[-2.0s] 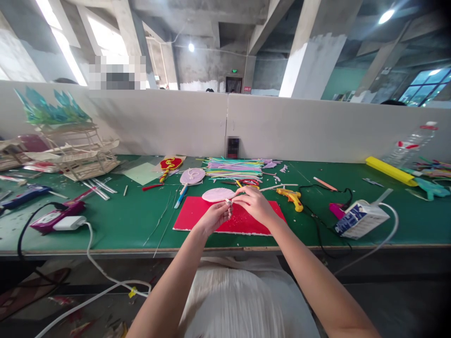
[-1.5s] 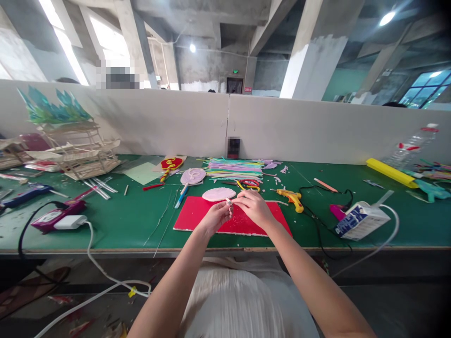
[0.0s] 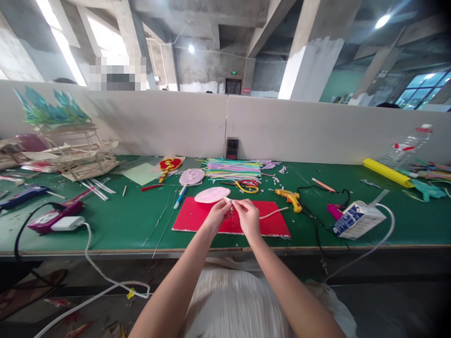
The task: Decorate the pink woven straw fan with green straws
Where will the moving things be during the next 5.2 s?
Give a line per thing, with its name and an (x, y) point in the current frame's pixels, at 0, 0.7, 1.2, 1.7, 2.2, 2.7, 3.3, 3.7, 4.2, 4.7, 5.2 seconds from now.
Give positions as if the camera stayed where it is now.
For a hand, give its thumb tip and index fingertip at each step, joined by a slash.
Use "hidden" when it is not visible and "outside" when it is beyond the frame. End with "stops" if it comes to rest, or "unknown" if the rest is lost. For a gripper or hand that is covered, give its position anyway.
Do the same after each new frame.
pink woven straw fan: (212, 194) (211, 197) (215, 201) (213, 199) (209, 201) (205, 208) (206, 212) (206, 211) stops
long pale pink straw: (262, 217) (275, 219) (273, 219) (269, 219) (275, 211) (280, 209) (285, 219) (281, 210) (273, 198) (268, 194) (269, 194)
left hand: (235, 203)/(231, 206) (240, 193)/(239, 200) (243, 203)/(246, 205) (238, 215)/(242, 214) (237, 199)/(240, 201) (232, 200)/(233, 202) (239, 204)/(237, 207) (244, 205)/(242, 209) (243, 205)/(246, 205) stops
right hand: (236, 202)/(232, 203) (247, 194)/(244, 195) (251, 196)/(249, 198) (241, 224)/(241, 223) (259, 204)/(258, 206) (257, 201)/(254, 201) (256, 203)/(254, 205) (254, 198)/(252, 201) stops

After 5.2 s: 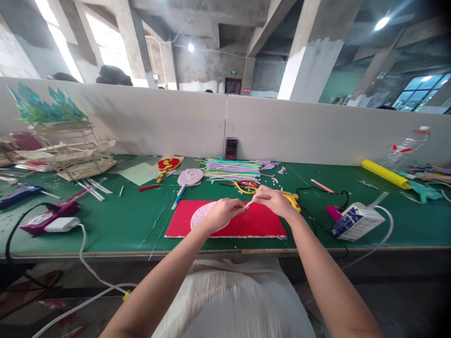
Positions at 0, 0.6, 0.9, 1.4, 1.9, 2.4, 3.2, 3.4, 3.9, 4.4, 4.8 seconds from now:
long pale pink straw: (268, 195) (269, 196) (269, 197) (267, 196) (254, 204) (257, 210) (270, 219) (270, 222) (269, 225) (263, 231) (261, 233)
right hand: (255, 200)/(253, 202) (256, 202)/(252, 204) (257, 204)/(253, 205) (259, 199)/(256, 201) (257, 204)/(260, 211) (255, 205)/(261, 213) (251, 200)/(248, 202) (251, 202)/(248, 204) stops

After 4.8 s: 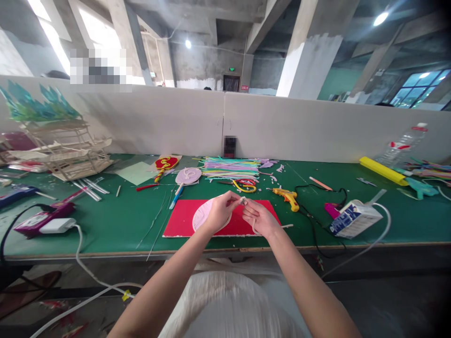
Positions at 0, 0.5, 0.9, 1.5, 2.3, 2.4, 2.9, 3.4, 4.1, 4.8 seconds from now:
long pale pink straw: (259, 232) (259, 232) (261, 233) (265, 229) (272, 230) stops
right hand: (247, 200)/(245, 205) (247, 201)/(247, 206) (247, 201)/(251, 208) (246, 204)/(244, 207) (246, 206)/(244, 210) (246, 206)/(246, 211) stops

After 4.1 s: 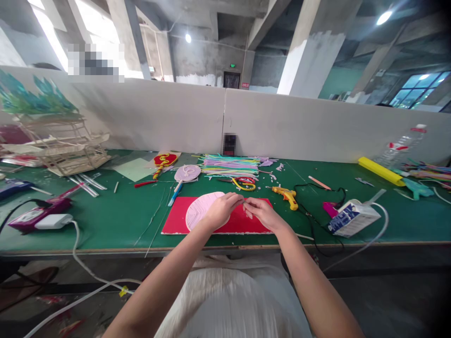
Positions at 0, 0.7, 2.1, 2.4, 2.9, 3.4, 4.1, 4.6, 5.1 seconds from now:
long pale pink straw: (271, 229) (270, 229) (269, 232) (269, 232) (268, 231) (240, 239) (241, 237) (242, 237) (254, 238)
right hand: (245, 204)/(246, 211) (245, 205)/(247, 212) (246, 206)/(249, 212) (246, 208)/(249, 212) (245, 208)/(244, 214) (250, 218)/(242, 218) (242, 198)/(242, 199) stops

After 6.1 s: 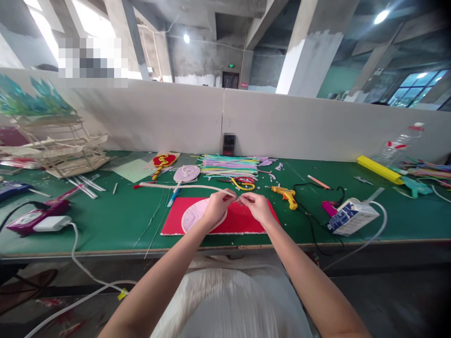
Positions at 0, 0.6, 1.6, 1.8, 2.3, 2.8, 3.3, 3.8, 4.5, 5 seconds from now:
long pale pink straw: (187, 186) (217, 171) (233, 182) (235, 183) (235, 184) (241, 186) (243, 204) (276, 197) (259, 193) (287, 208)
left hand: (236, 198)/(236, 199) (238, 197)/(236, 199) (236, 198)/(239, 202) (238, 203)/(242, 203) (235, 200)/(242, 202) (233, 196)/(240, 196) (233, 195)/(236, 195) (234, 200)/(235, 201) (233, 197)/(227, 194) (233, 197)/(234, 195)

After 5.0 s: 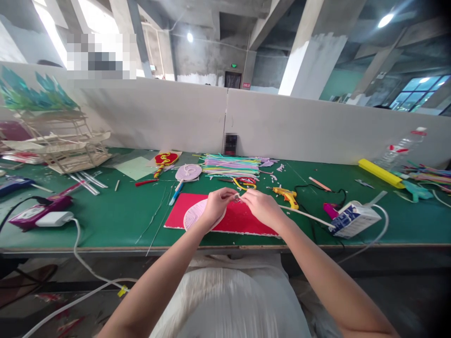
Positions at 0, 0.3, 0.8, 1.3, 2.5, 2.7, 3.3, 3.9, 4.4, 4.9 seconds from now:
long pale pink straw: (290, 209) (292, 203) (295, 196) (269, 190) (291, 203) (281, 189) (266, 193) (270, 196) (273, 191) (275, 198)
left hand: (236, 196)/(237, 194) (235, 199)/(238, 200) (237, 199)/(239, 202) (236, 200)/(237, 202) (238, 201)/(239, 205) (239, 203)/(239, 207) (238, 199)/(239, 203) stops
right hand: (243, 199)/(242, 203) (247, 200)/(244, 205) (245, 196)/(243, 203) (238, 193)/(239, 197) (244, 197)/(243, 203) (241, 195)/(242, 200) (242, 196)/(244, 199) (245, 192)/(243, 195) (246, 197)/(241, 200) (252, 204)/(246, 205)

